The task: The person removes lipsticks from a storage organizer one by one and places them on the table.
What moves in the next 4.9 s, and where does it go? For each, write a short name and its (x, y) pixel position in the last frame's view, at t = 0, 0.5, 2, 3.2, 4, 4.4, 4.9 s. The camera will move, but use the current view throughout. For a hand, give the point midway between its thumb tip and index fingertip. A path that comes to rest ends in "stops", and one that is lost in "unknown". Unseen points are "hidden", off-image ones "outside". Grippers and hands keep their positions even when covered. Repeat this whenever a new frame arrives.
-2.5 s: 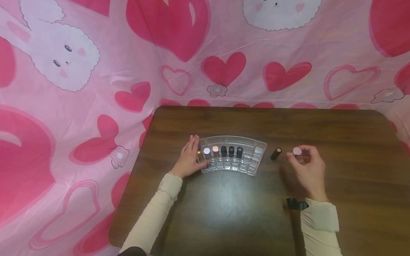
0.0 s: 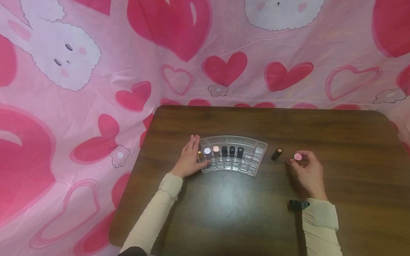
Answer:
right hand: (296, 158) (296, 158) (293, 159) (298, 152) (287, 148) (267, 151) (248, 155)

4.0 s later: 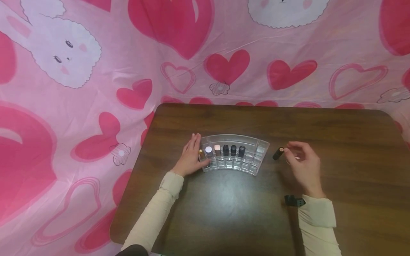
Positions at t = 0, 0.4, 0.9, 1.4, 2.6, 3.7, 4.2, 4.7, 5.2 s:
right hand: (289, 147) (269, 150) (249, 154) (244, 153) stops

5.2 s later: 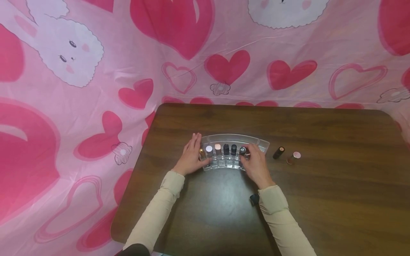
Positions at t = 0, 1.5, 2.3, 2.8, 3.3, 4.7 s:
black lipstick: (243, 151) (245, 149) (246, 148) (248, 148) (251, 148) (266, 147)
right hand: (242, 153) (244, 150) (245, 150) (246, 151) (250, 151) (266, 148)

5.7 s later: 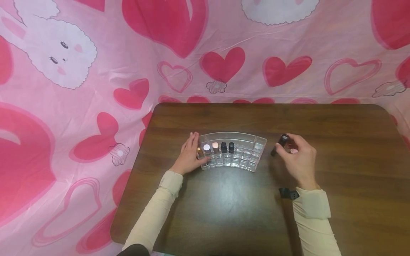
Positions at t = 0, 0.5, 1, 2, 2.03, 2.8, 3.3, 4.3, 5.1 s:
black lipstick: (283, 141) (293, 140) (302, 142) (315, 145) (315, 145) (316, 150) (313, 154) (311, 157) (309, 157)
right hand: (283, 142) (292, 142) (302, 141) (314, 144) (315, 144) (317, 150) (315, 154) (313, 157) (311, 156)

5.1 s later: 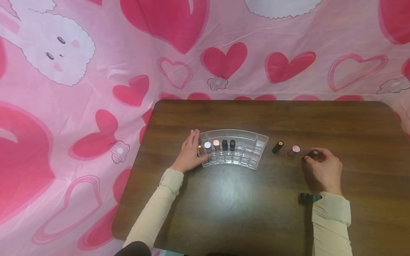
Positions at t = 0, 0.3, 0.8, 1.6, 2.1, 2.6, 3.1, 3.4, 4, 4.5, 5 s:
right hand: (313, 154) (313, 154) (318, 156) (326, 151) (325, 146) (300, 142) (280, 144) (267, 147) (248, 150) (238, 148) (233, 146)

